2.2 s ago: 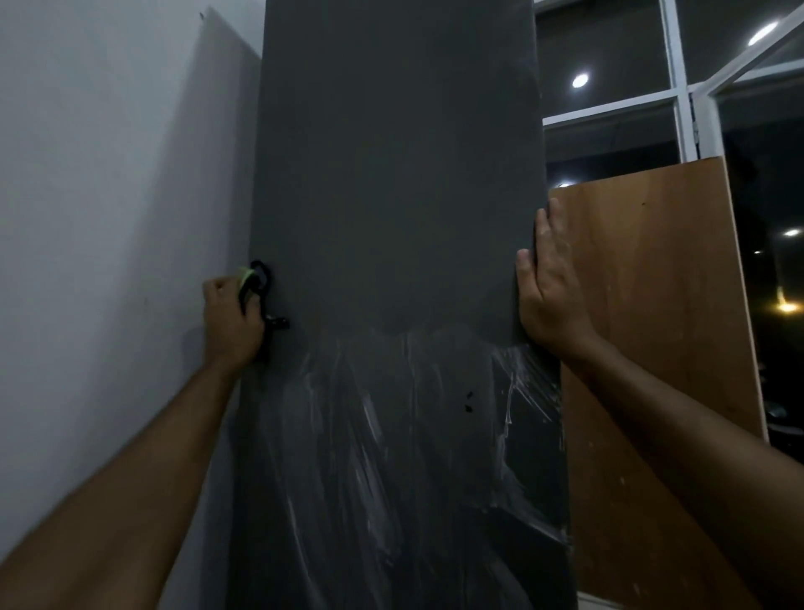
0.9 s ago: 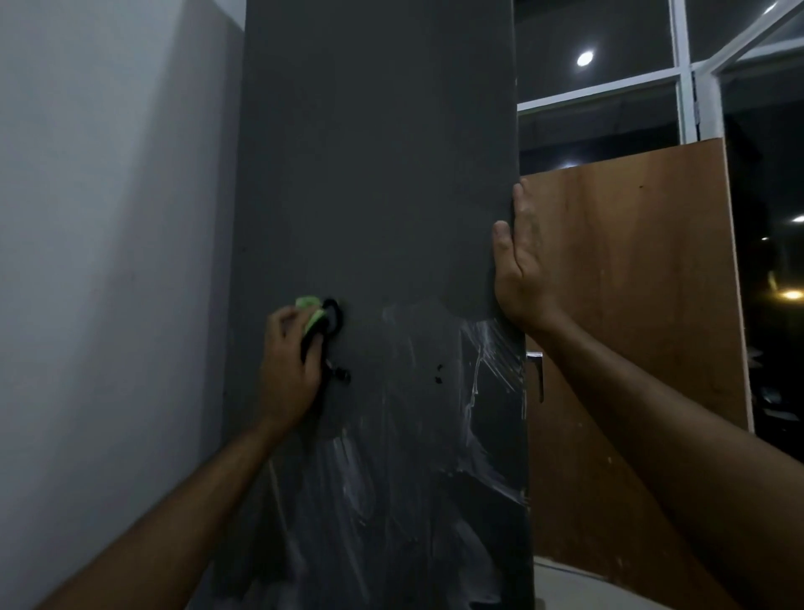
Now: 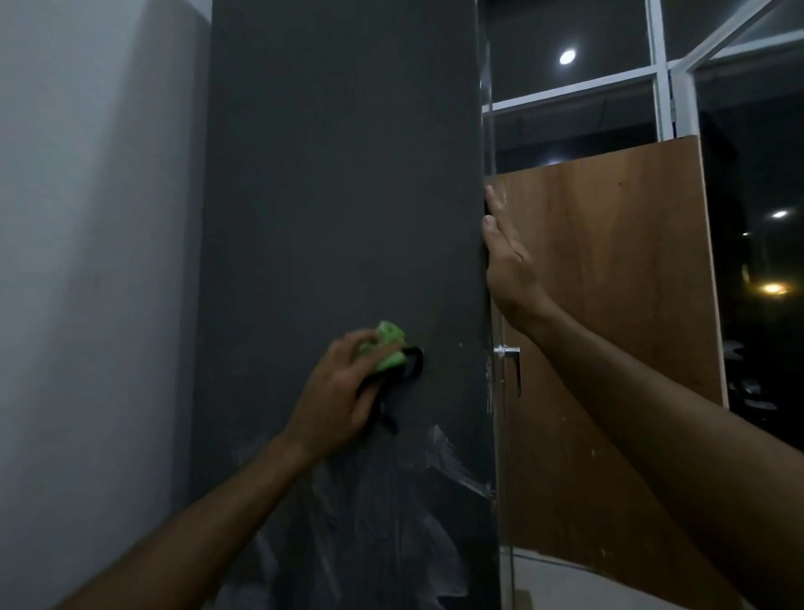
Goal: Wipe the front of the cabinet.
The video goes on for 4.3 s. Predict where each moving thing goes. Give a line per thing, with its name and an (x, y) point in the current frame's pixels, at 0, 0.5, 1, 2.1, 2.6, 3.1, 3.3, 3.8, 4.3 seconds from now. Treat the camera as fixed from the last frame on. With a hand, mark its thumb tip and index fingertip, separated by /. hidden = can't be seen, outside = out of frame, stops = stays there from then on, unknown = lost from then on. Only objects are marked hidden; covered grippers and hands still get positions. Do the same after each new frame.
green and gray cleaning cloth: (388, 352) (414, 349) (365, 341) (382, 360) (272, 407) (263, 426) (200, 345) (227, 343) (297, 405)
left hand: (380, 368)/(396, 338) (403, 366)/(421, 333) (355, 358)/(365, 327) (375, 380)/(390, 346) (274, 422)/(277, 393) (261, 442)/(268, 411) (202, 362)/(195, 341) (234, 359)/(228, 334) (299, 431)/(303, 402)
right hand: (487, 223)/(483, 195) (488, 226)/(485, 199) (468, 247)/(489, 212) (435, 266)/(467, 224) (423, 284)/(450, 243) (419, 287)/(447, 242) (420, 286)/(448, 242) (419, 291)/(441, 245) (411, 320)/(427, 274)

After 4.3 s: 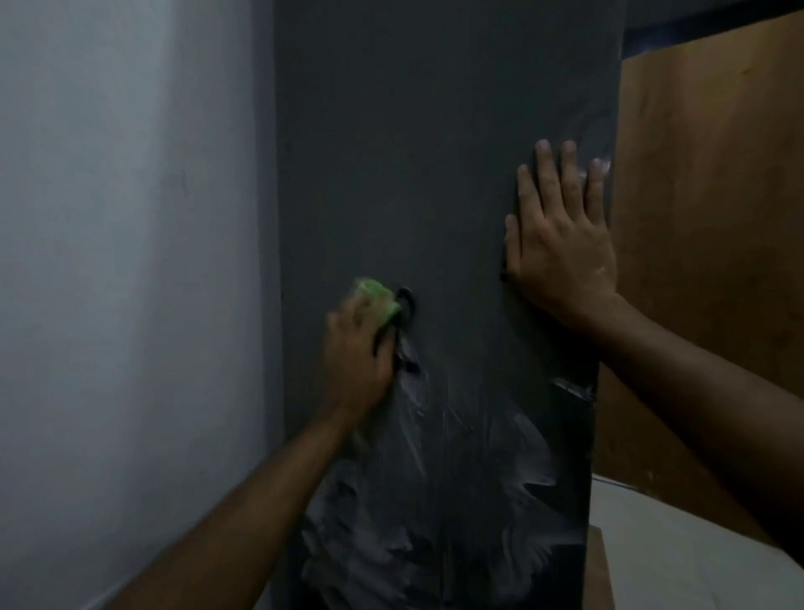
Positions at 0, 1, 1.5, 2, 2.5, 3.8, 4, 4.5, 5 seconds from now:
green and gray cleaning cloth: (383, 306) (441, 333) (484, 295) (560, 345) (383, 349) (402, 480) (310, 445) (291, 449) (285, 460)
left hand: (386, 330)/(388, 304) (444, 357)/(442, 325) (489, 317)/(488, 279) (558, 373)/(574, 333) (399, 367)/(388, 343) (409, 500)/(403, 463) (321, 457)/(310, 436) (300, 460)/(287, 445) (293, 474)/(276, 459)
right hand: (514, 214)/(536, 160) (516, 215)/(535, 161) (542, 206)/(534, 178) (548, 229)/(534, 209) (543, 230)/(533, 210) (502, 357)/(501, 308) (507, 374)/(504, 328) (505, 389)/(501, 345) (506, 389)/(500, 347)

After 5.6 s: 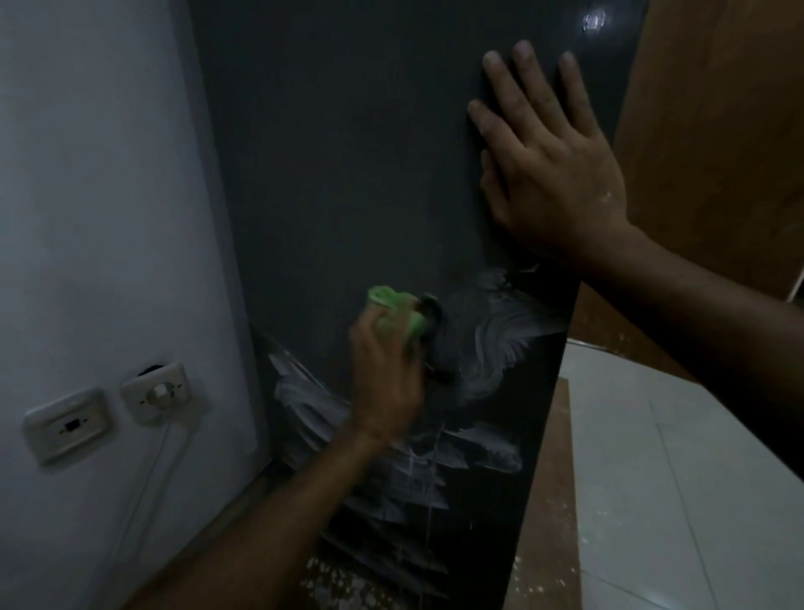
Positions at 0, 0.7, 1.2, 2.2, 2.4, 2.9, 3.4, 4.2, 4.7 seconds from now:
green and gray cleaning cloth: (403, 316) (471, 341) (485, 319) (492, 370) (450, 461) (437, 477) (398, 410) (373, 407) (366, 402)
left hand: (415, 344)/(411, 305) (457, 361)/(481, 313) (412, 301)/(412, 228) (379, 328)/(381, 285) (357, 343)/(380, 291) (346, 355)/(364, 309) (327, 358)/(344, 314) (303, 358)/(325, 306) (300, 355)/(312, 298)
right hand: (493, 148)/(489, 94) (475, 239)/(467, 219) (502, 328)/(484, 284) (504, 392)/(501, 350) (462, 500)/(447, 454) (453, 507)/(437, 468) (417, 441)/(399, 401) (394, 435)/(379, 402) (392, 435)/(374, 397)

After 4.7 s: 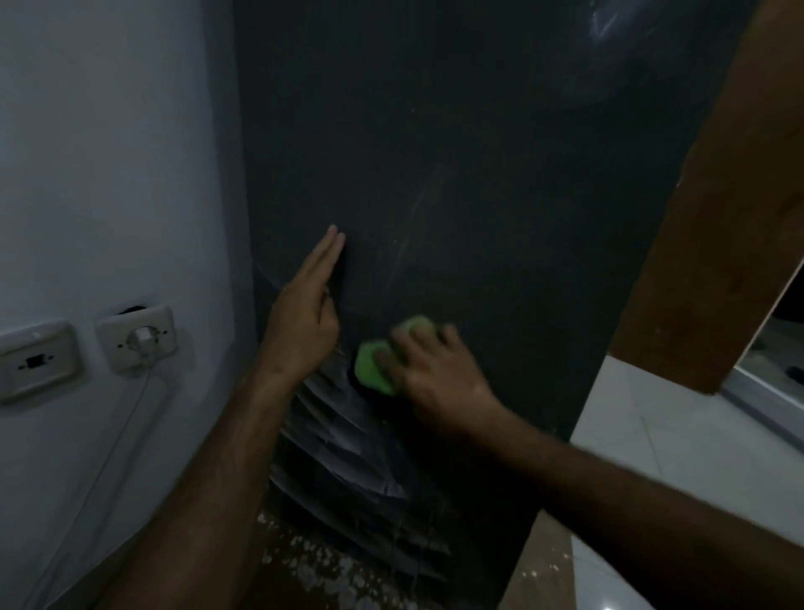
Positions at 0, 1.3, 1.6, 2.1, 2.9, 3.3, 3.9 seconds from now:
green and gray cleaning cloth: (383, 361) (398, 411) (411, 433) (410, 475) (378, 479) (369, 464) (356, 477)
left hand: (316, 300)/(335, 235) (399, 385)/(403, 356) (402, 373)/(407, 374) (424, 389)/(420, 398) (352, 335)/(354, 361) (328, 432)/(349, 390) (294, 408)/(297, 397)
right hand: (410, 398)/(392, 356) (423, 355)/(426, 360) (454, 364)/(435, 371) (442, 368)/(425, 365) (426, 392)/(417, 430) (454, 496)/(458, 475) (439, 468)/(434, 400)

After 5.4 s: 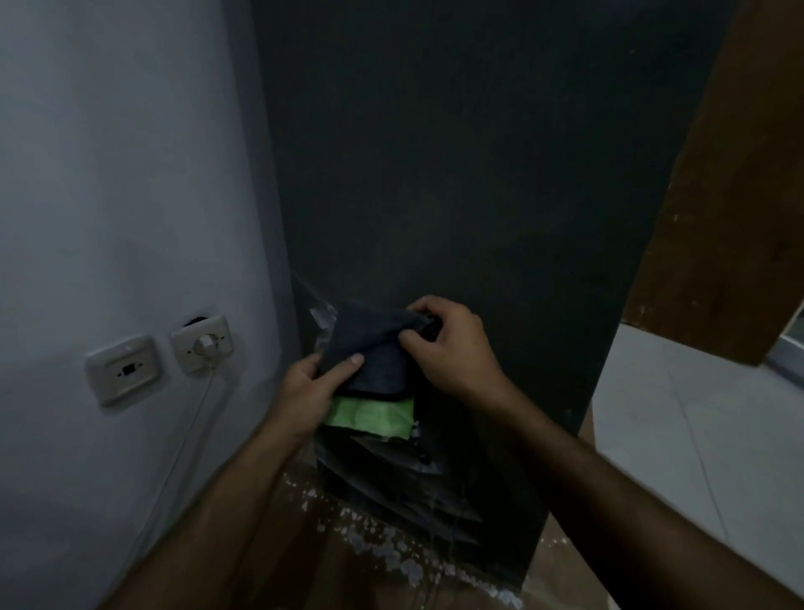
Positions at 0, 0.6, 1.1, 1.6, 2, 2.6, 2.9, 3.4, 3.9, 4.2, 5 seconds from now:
green and gray cleaning cloth: (373, 367) (415, 240) (383, 289) (309, 291) (315, 335) (368, 363) (346, 387) (352, 412) (401, 449) (488, 485) (550, 462)
left hand: (360, 358)/(358, 350) (400, 246)/(377, 208) (392, 292)/(371, 244) (315, 299)/(280, 273) (320, 343)/(291, 323) (382, 363)/(343, 342) (352, 396)/(323, 375) (349, 413)/(329, 411) (395, 451)/(370, 437) (527, 483)/(479, 454) (549, 473)/(560, 434)
right hand: (407, 332)/(404, 329) (426, 253)/(425, 218) (492, 290)/(484, 248) (484, 303)/(475, 267) (473, 358)/(459, 325) (491, 396)/(478, 368) (483, 417)/(473, 383) (479, 442)/(470, 410) (490, 475)/(478, 449) (528, 470)/(523, 441) (598, 449)/(586, 441)

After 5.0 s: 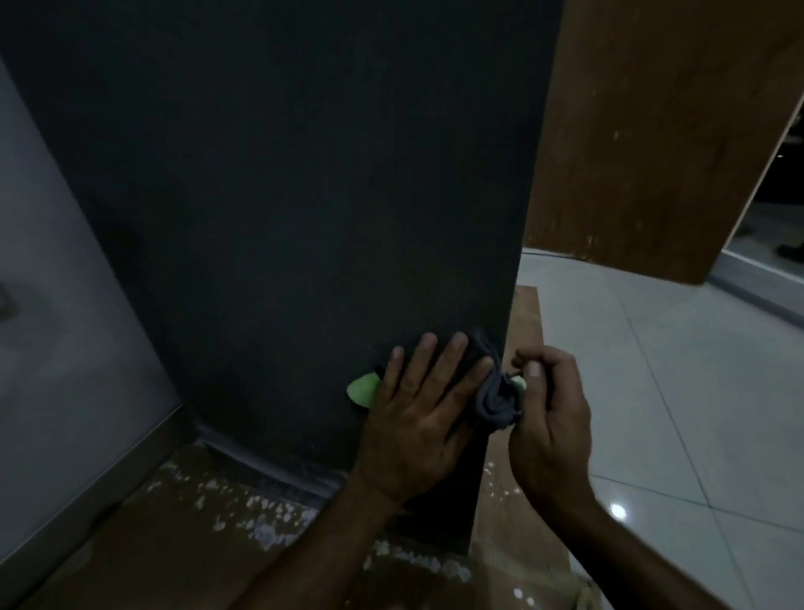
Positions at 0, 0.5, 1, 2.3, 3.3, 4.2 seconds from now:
green and gray cleaning cloth: (471, 392) (488, 375) (399, 367) (426, 526) (313, 483) (310, 461)
left hand: (475, 408)/(480, 350) (495, 396)/(483, 319) (250, 317)/(216, 267) (207, 375)/(191, 318) (186, 400)/(182, 323) (186, 403)/(184, 324)
right hand: (534, 364)/(516, 354) (458, 393)/(491, 348) (388, 404)/(390, 370) (465, 583)/(445, 566) (341, 534)/(357, 523) (327, 492)/(327, 469)

